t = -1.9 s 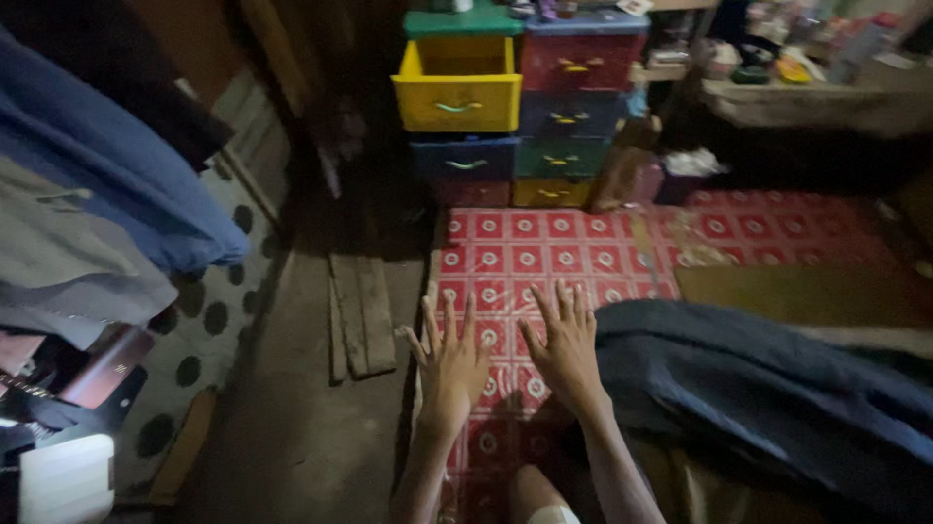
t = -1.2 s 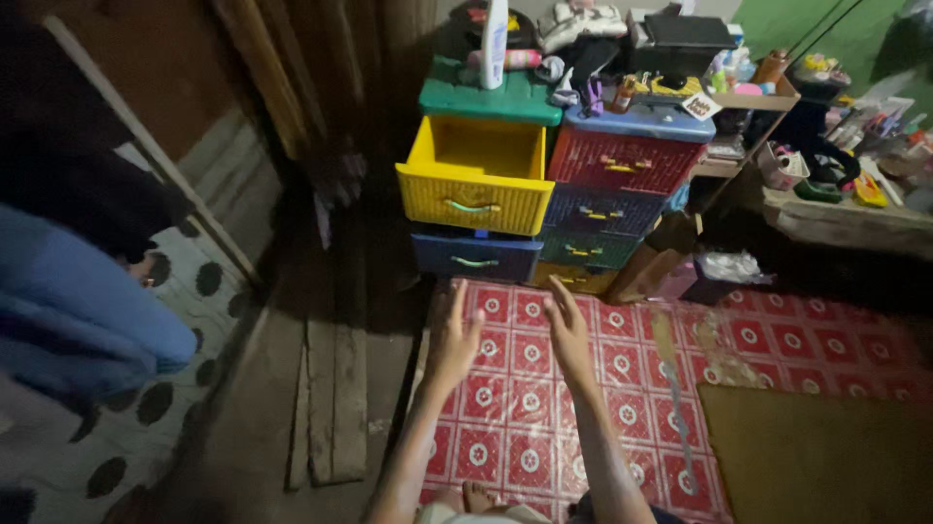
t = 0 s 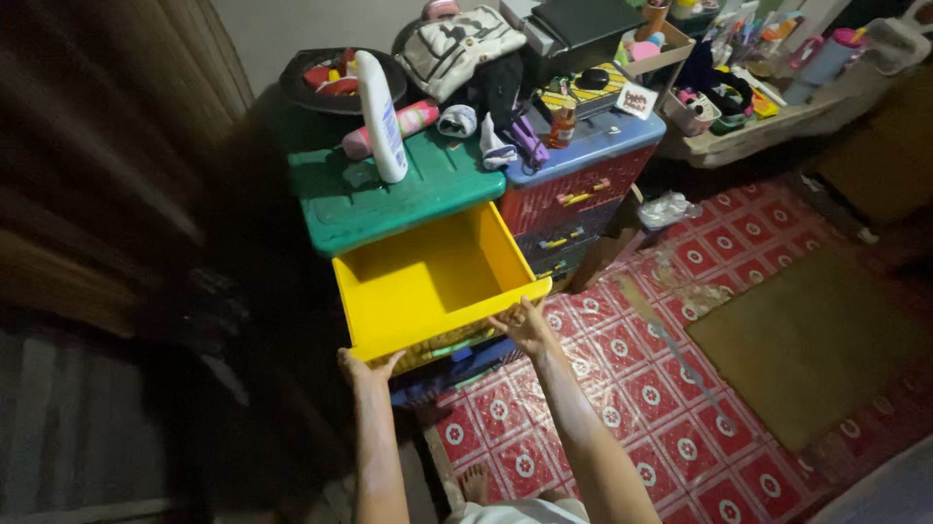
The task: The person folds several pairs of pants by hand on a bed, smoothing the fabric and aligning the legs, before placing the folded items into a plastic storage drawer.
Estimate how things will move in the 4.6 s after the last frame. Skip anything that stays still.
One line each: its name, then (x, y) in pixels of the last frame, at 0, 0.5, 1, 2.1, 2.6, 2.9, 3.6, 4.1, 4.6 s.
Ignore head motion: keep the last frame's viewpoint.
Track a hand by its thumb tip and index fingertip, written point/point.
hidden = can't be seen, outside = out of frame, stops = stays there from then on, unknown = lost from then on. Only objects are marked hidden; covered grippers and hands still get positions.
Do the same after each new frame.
yellow plastic drawer: (436, 295) (430, 270) (425, 255) (418, 248) (416, 241) (414, 239) (437, 237) (437, 237) hidden
left hand: (336, 346)/(363, 328) (337, 310)/(339, 305) (330, 289)/(333, 287) (327, 281)/(325, 284) (326, 280)/(324, 279) (311, 285)/(335, 272) (382, 267)/(398, 266) (673, 329)/(705, 336) outside
right hand: (522, 293)/(535, 286) (509, 249)/(517, 242) (498, 229)/(505, 224) (492, 233)/(514, 215) (493, 236)/(517, 217) (505, 213)/(502, 205) (543, 247)/(532, 240) outside/(863, 511) outside

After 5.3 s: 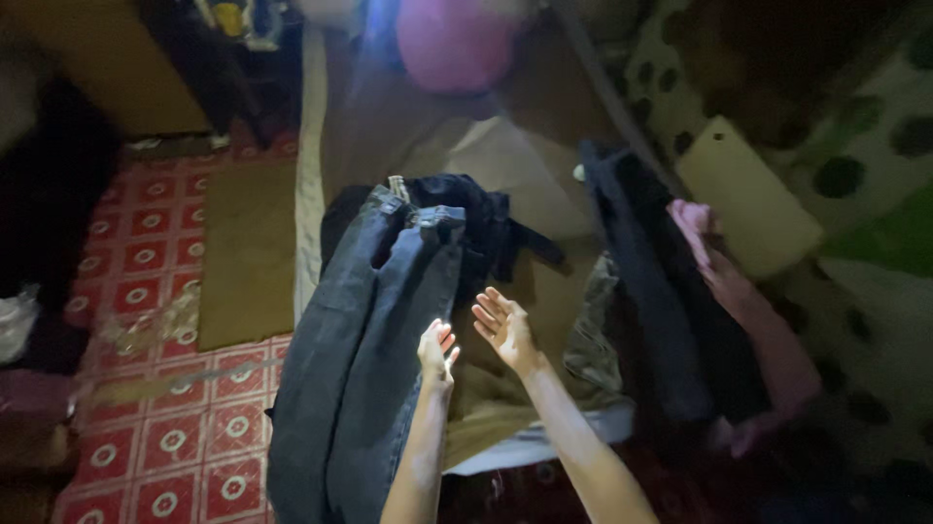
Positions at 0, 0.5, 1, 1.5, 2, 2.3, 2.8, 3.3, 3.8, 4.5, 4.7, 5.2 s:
faded blue jeans: (364, 357) (364, 357) (364, 357) (416, 296) (425, 306) (422, 312) (439, 302) (422, 306) (425, 310) (412, 291) (412, 295) (428, 308)
left hand: (438, 329)/(439, 321) (497, 261)/(477, 244) (473, 226)/(470, 221) (478, 266)/(464, 252) (492, 298)/(493, 296) (498, 327)/(498, 320) (475, 405)/(447, 408) (469, 460)/(458, 446) (398, 503)/(391, 483) outside/(363, 507) (363, 507)/(372, 497) (312, 506)/(313, 494)
right hand: (505, 300)/(489, 291) (489, 208)/(492, 196) (486, 199)/(468, 194) (506, 178)/(499, 167) (545, 211)/(535, 202) (520, 298)/(491, 275) (481, 367)/(461, 374) (476, 416)/(444, 423) (427, 441)/(398, 441) (342, 467)/(333, 464) (336, 463)/(321, 442) (325, 486)/(305, 493)

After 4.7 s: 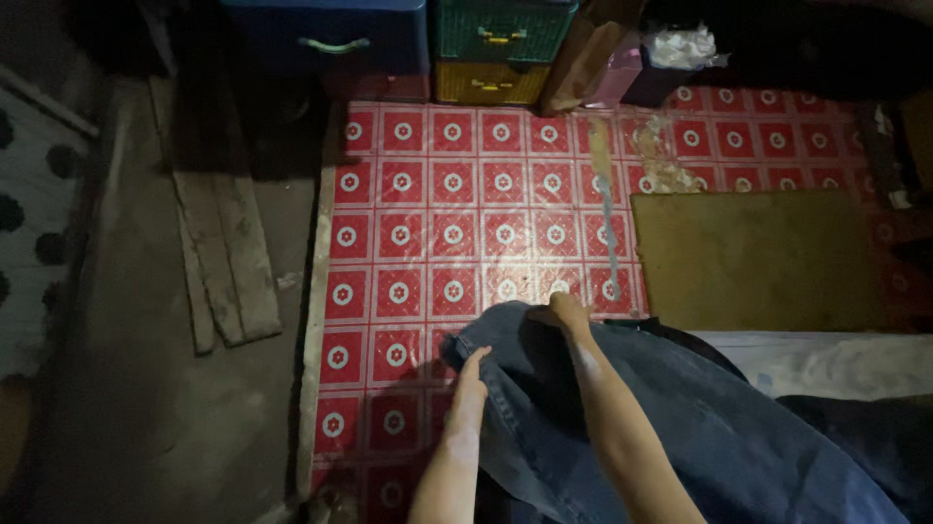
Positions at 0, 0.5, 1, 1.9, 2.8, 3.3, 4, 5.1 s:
faded blue jeans: (685, 437) (669, 462) (692, 513) (703, 461) outside outside outside outside
left hand: (488, 334)/(490, 339) (510, 305)/(517, 301) (669, 414)/(652, 393) outside outside outside/(750, 521) (635, 420)/(621, 399) (605, 368)/(600, 367)
right hand: (531, 314)/(553, 301) (523, 319)/(523, 298) (688, 466)/(723, 444) outside outside outside outside (863, 455)/(879, 452)

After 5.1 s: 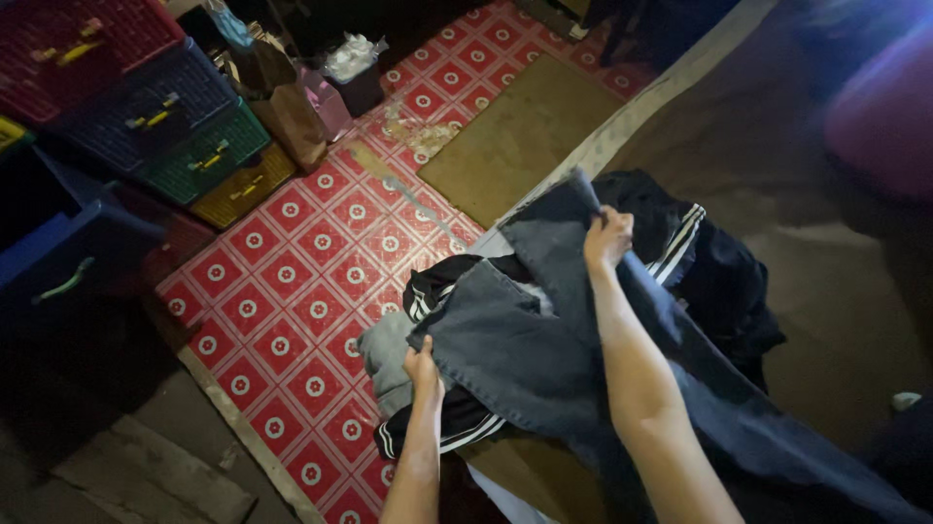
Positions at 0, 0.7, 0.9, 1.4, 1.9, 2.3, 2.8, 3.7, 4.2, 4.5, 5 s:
faded blue jeans: (649, 378) (656, 391) (649, 393) (614, 370) (601, 399) (614, 402) (662, 403) (679, 446) (713, 461) (710, 444) (734, 462)
left hand: (428, 329)/(429, 331) (419, 324)/(400, 314) (435, 338)/(396, 342) (413, 317)/(412, 318) (387, 341)/(372, 332) (456, 389)/(441, 399) outside outside outside outside outside
right hand: (592, 223)/(597, 212) (496, 283)/(492, 271) (515, 343)/(531, 311) (660, 509)/outside outside outside outside outside outside outside outside

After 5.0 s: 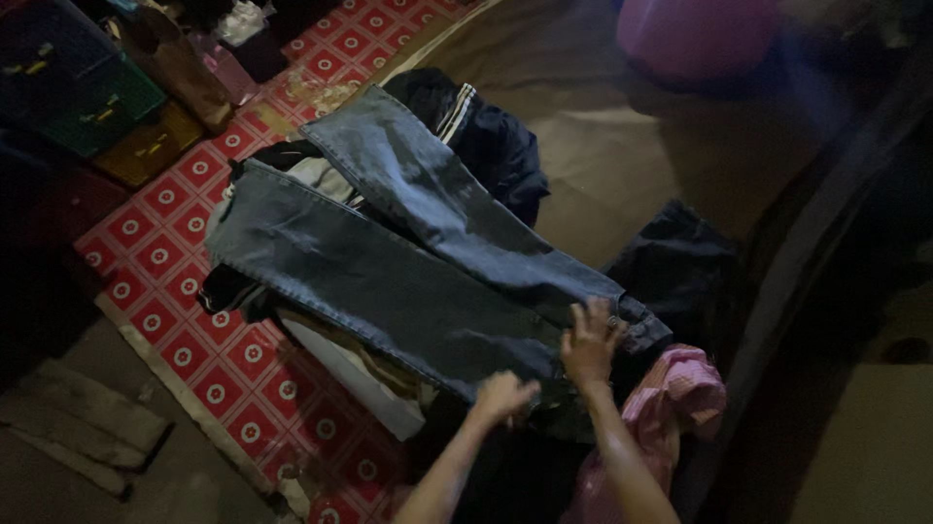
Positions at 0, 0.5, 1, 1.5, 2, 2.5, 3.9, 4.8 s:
faded blue jeans: (430, 277) (445, 266) (436, 265) (421, 265) (391, 247) (407, 251) (380, 229) (370, 281)
left hand: (536, 384)/(518, 403) (450, 258)/(443, 257) (428, 275)/(426, 283) (372, 181)/(343, 175) (331, 154)/(321, 155) (408, 175)/(400, 149) (464, 280)/(471, 275) (416, 393)/(423, 367)
right hand: (568, 334)/(578, 307) (525, 240)/(540, 224) (522, 189)/(531, 189) (426, 169)/(427, 141) (385, 123)/(398, 101) (416, 163)/(416, 134) (552, 343)/(548, 321) (504, 434)/(501, 399)

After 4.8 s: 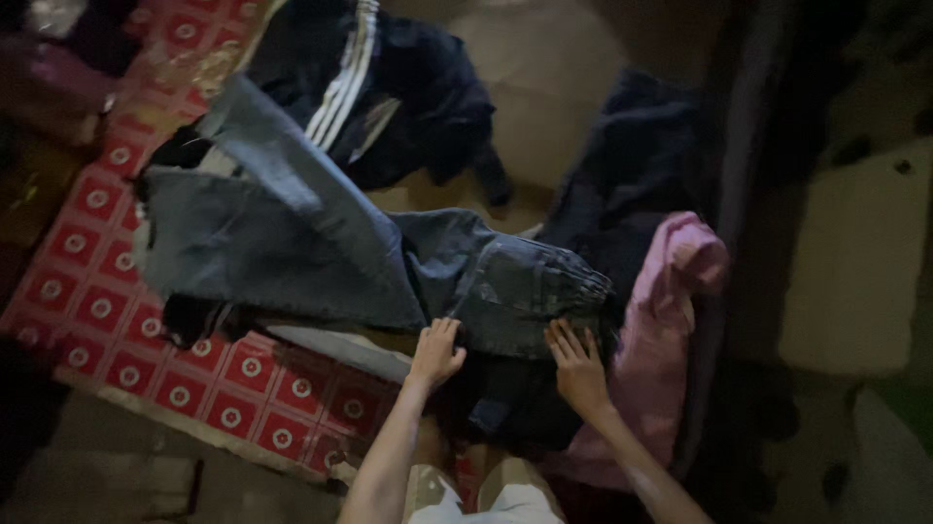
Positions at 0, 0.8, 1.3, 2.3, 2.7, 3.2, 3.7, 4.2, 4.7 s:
faded blue jeans: (372, 262) (377, 281) (335, 264) (290, 261) (302, 258) (364, 269) (362, 266) (334, 244) (339, 251)
left hand: (462, 352)/(459, 325) (322, 215)/(315, 216) (212, 255)/(234, 236) (179, 276)/(178, 283) (177, 286)/(177, 298) (299, 297)/(315, 311) (336, 299)/(338, 313) (516, 325)/(495, 290) (532, 344)/(542, 306)
right hand: (563, 362)/(549, 330) (364, 241)/(360, 220) (231, 184)/(230, 181) (218, 197)/(227, 184) (191, 179)/(189, 173) (437, 247)/(435, 213) (530, 273)/(555, 253) (504, 288)/(514, 253) (550, 282)/(577, 273)

